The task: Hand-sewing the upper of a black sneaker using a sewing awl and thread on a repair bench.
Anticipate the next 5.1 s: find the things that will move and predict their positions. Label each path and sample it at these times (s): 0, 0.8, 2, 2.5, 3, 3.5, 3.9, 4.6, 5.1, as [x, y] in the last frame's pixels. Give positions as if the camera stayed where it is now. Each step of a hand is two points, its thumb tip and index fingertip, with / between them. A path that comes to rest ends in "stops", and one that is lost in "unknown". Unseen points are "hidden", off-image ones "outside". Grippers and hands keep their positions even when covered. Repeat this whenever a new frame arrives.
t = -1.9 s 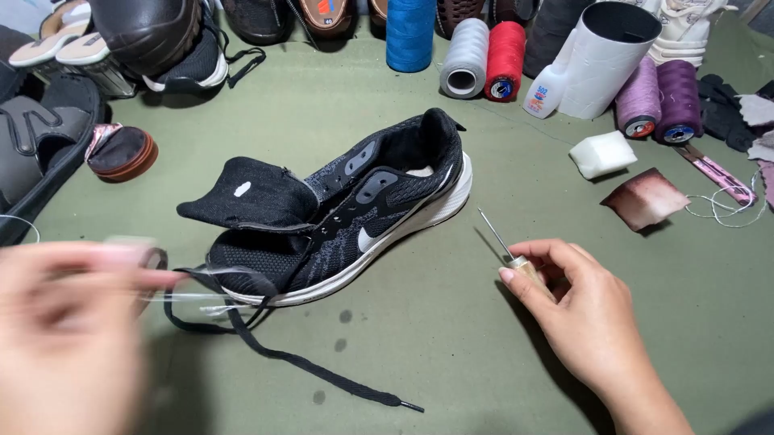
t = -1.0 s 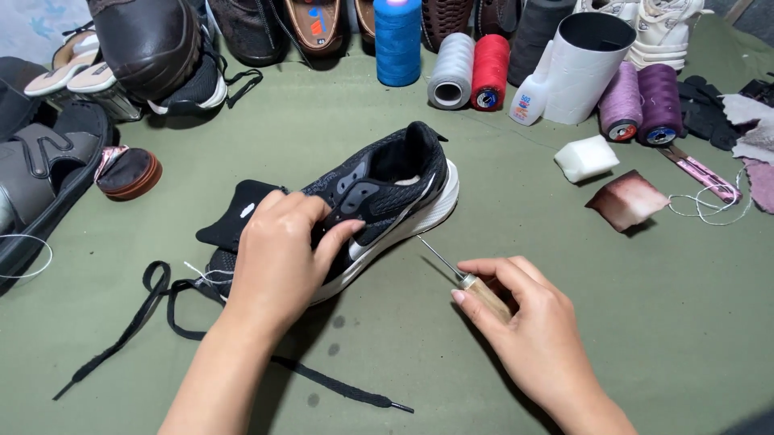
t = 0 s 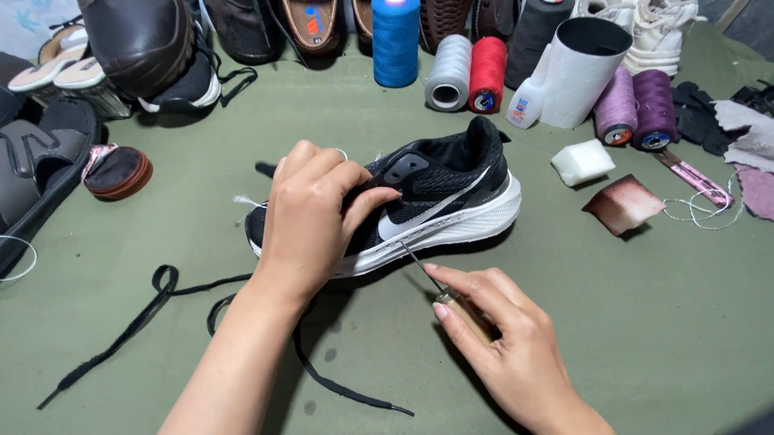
black sneaker with white sole: [387, 208] [383, 219] [389, 229] [387, 227] [380, 231] [380, 231] [380, 231] [380, 231] [393, 241]
wooden-handled sewing awl: [455, 303] [464, 314] [428, 327] [422, 328] [426, 320] [392, 318] [392, 318] [392, 318] [420, 338]
piece of white thread: [246, 202] [251, 252] [266, 244] [267, 256] [290, 310] [330, 403] [344, 352] [338, 292] [390, 285]
left hand: [395, 190]/[364, 189] [397, 187]/[361, 192] [405, 231]/[374, 233] [403, 234]/[372, 242] [351, 210]/[365, 213] [321, 397]/[366, 400] [300, 349]/[296, 362] [363, 231]/[354, 237] [378, 260]/[361, 271]
right hand: [442, 309]/[427, 273] [463, 327]/[456, 298] [416, 337]/[442, 337] [412, 326]/[425, 327] [399, 326]/[434, 258] [339, 421]/[315, 352] [387, 351]/[372, 348] [378, 275]/[410, 158] [420, 336]/[427, 275]

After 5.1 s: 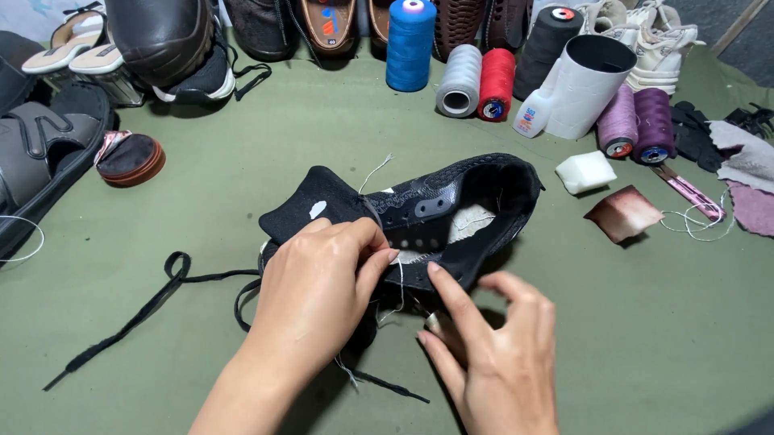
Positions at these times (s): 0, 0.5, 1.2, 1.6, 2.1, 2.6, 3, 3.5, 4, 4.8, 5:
black sneaker with white sole: [405, 236] [402, 238] [399, 239] [392, 254] [402, 280] [408, 253] [376, 262] stops
wooden-handled sewing awl: [438, 324] [430, 333] [425, 331] [435, 331] [431, 341] [426, 352] [428, 345] [443, 340] stops
piece of white thread: [400, 278] [389, 273] [369, 269] [395, 276] [346, 339] [335, 330] [341, 306] [341, 286] stops
left hand: [389, 254]/[372, 264] [379, 240]/[366, 251] [376, 233]/[364, 237] [396, 297]/[369, 313] [335, 310]/[334, 323] [349, 280]/[340, 287] [332, 259]/[335, 278] [345, 272]/[339, 276] [365, 280]/[362, 290] [350, 271]/[339, 273] [348, 266]/[333, 270]
right hand: [427, 330]/[438, 269] [427, 338]/[425, 287] [415, 342]/[458, 226] [424, 344]/[459, 210] [422, 362]/[429, 341] [418, 348]/[458, 304] [418, 344]/[437, 301] [421, 337]/[449, 300] [423, 335]/[443, 300] stops

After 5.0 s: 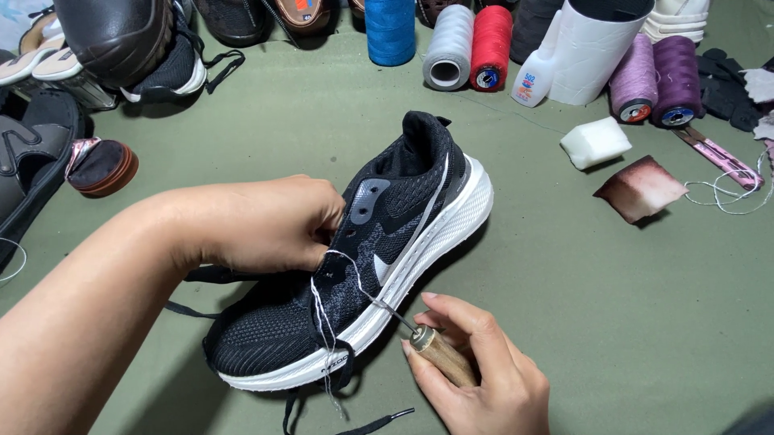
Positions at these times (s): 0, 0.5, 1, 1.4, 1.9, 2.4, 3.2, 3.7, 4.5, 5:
wooden-handled sewing awl: [432, 346] [432, 350] [430, 354] [424, 357] [423, 359] [430, 354] [451, 357] stops
piece of white thread: [317, 288] [321, 288] [325, 292] [328, 291] [330, 294] [346, 296] [374, 292] [369, 304] [413, 308] [424, 317]
left hand: [330, 267]/[313, 273] [330, 267]/[315, 269] [335, 269]/[330, 278] [349, 276]/[350, 285] [340, 273]/[323, 276] [345, 277]/[309, 277] [387, 338]/[374, 299] [391, 343]/[379, 300] [410, 344]/[390, 293] [345, 365]/[360, 356]
right hand: [410, 337]/[428, 302] [406, 340]/[420, 332] [405, 349]/[422, 341] [396, 356]/[415, 342] [394, 358]/[416, 344] [400, 349]/[423, 339] [398, 358]/[392, 295] [378, 291]/[385, 295] [482, 319]/[486, 330] [500, 278]/[506, 292]

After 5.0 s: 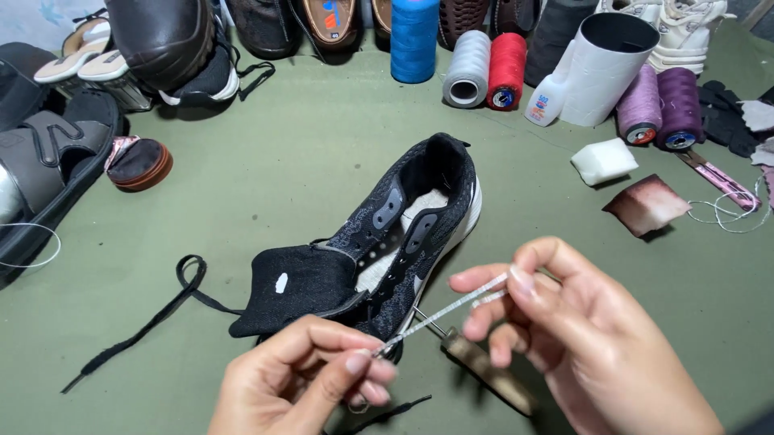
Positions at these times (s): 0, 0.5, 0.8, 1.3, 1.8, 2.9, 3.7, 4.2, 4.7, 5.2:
black sneaker with white sole: [377, 251] [362, 265] [371, 260] [378, 258] [384, 257] [438, 263] [402, 279] [395, 280] stops
wooden-handled sewing awl: [466, 353] [466, 353] [466, 353] [466, 353] [456, 350] hidden [488, 391] [488, 391] [488, 391] hidden
piece of white thread: [441, 312] [365, 236] [395, 266] hidden hidden [362, 317] [370, 323] [365, 336] [373, 321] [372, 323]
left hand: [366, 354]/[379, 348] [353, 267]/[350, 269] [390, 307]/[379, 291] [403, 317]/[366, 300] [411, 332]/[369, 311] [319, 356]/[359, 353] [347, 322]/[354, 363] [346, 329]/[357, 363] [369, 340]/[372, 361] [366, 338]/[371, 364]
right hand: [513, 277]/[518, 290] [381, 161]/[389, 171] [393, 213]/[398, 223] [444, 236]/[451, 183] [429, 351]/[442, 337] [445, 359]/[423, 332] [459, 390]/[448, 348] [404, 326]/[414, 336] [402, 310]/[407, 313] [411, 314]/[407, 325]

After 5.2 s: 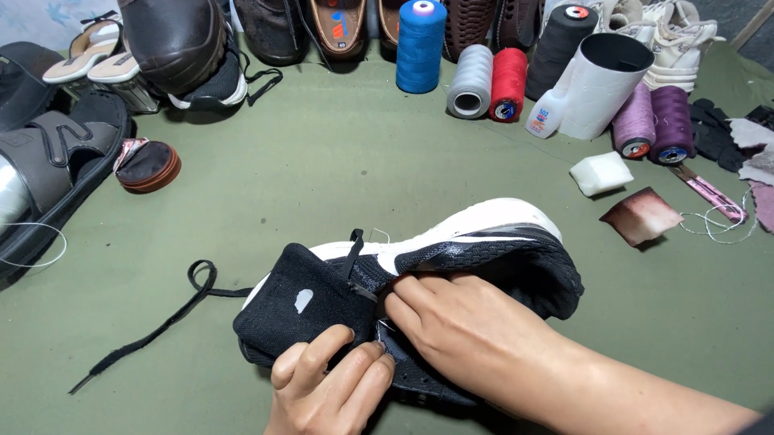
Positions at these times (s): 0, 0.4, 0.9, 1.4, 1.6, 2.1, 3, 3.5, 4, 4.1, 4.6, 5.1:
black sneaker with white sole: [405, 290] [411, 293] [418, 293] [412, 297] [410, 296] [408, 294] [420, 265] [401, 205] stops
wooden-handled sewing awl: hidden hidden hidden hidden [471, 398] [470, 397] [451, 387] [425, 298] [437, 311] [438, 311] [443, 309] [467, 319]
piece of white thread: [382, 326] [380, 330] [381, 332] [398, 342] [396, 341] [390, 339] [394, 316] [406, 278] [407, 274] [407, 274] [407, 272] [408, 262]
left hand: [379, 340]/[382, 366] [365, 345]/[383, 347] [372, 326]/[373, 370] [380, 325]/[381, 357] [377, 326]/[376, 359] [366, 328]/[380, 351] [385, 304]/[364, 351] [391, 249]/[372, 250] [399, 249]/[375, 242] stops
right hand: [418, 318]/[414, 329] [417, 350]/[411, 343] [410, 348]/[396, 354] [469, 389]/[472, 373] [454, 395]/[460, 355] [449, 395]/[453, 366] [453, 385]/[434, 368] [421, 319]/[432, 305] [435, 327]/[446, 320] [438, 327]/[446, 319] [445, 320]/[445, 325] [469, 338]/[467, 324]

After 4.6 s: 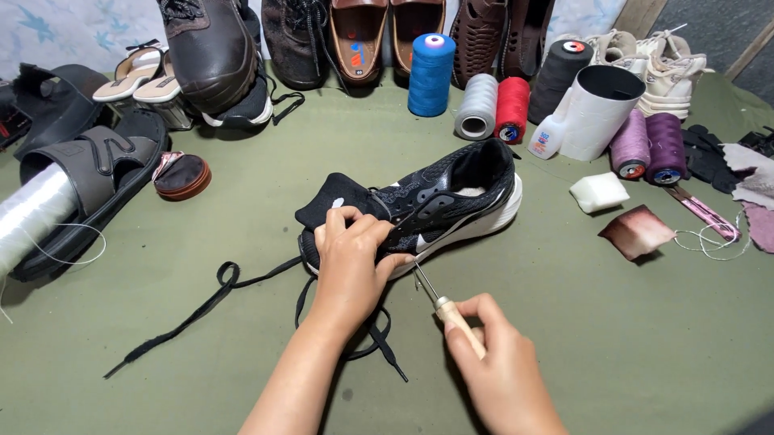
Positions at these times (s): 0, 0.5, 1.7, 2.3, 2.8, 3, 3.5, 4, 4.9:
wooden-handled sewing awl: [451, 317] [473, 326] [465, 304] [472, 385] [538, 294] stops
piece of white thread: [417, 280] [419, 271] [405, 288] [412, 338] [413, 332] [413, 332] [413, 332] [413, 319] [424, 290]
left hand: [412, 258]/[388, 251] [411, 259]/[392, 249] [394, 238]/[395, 233] [395, 246]/[393, 237] [399, 252]/[396, 234] [378, 269]/[377, 226] [364, 254]/[330, 230] [359, 244]/[351, 253] [350, 315]/[344, 325]
right hand: [452, 327]/[452, 333] [475, 343]/[473, 331] [452, 309]/[461, 317] [455, 392]/[461, 395] [538, 302]/[538, 287] [529, 308]/[530, 286] [475, 308]/[480, 286] [403, 323]/[422, 305] [434, 313]/[429, 300]

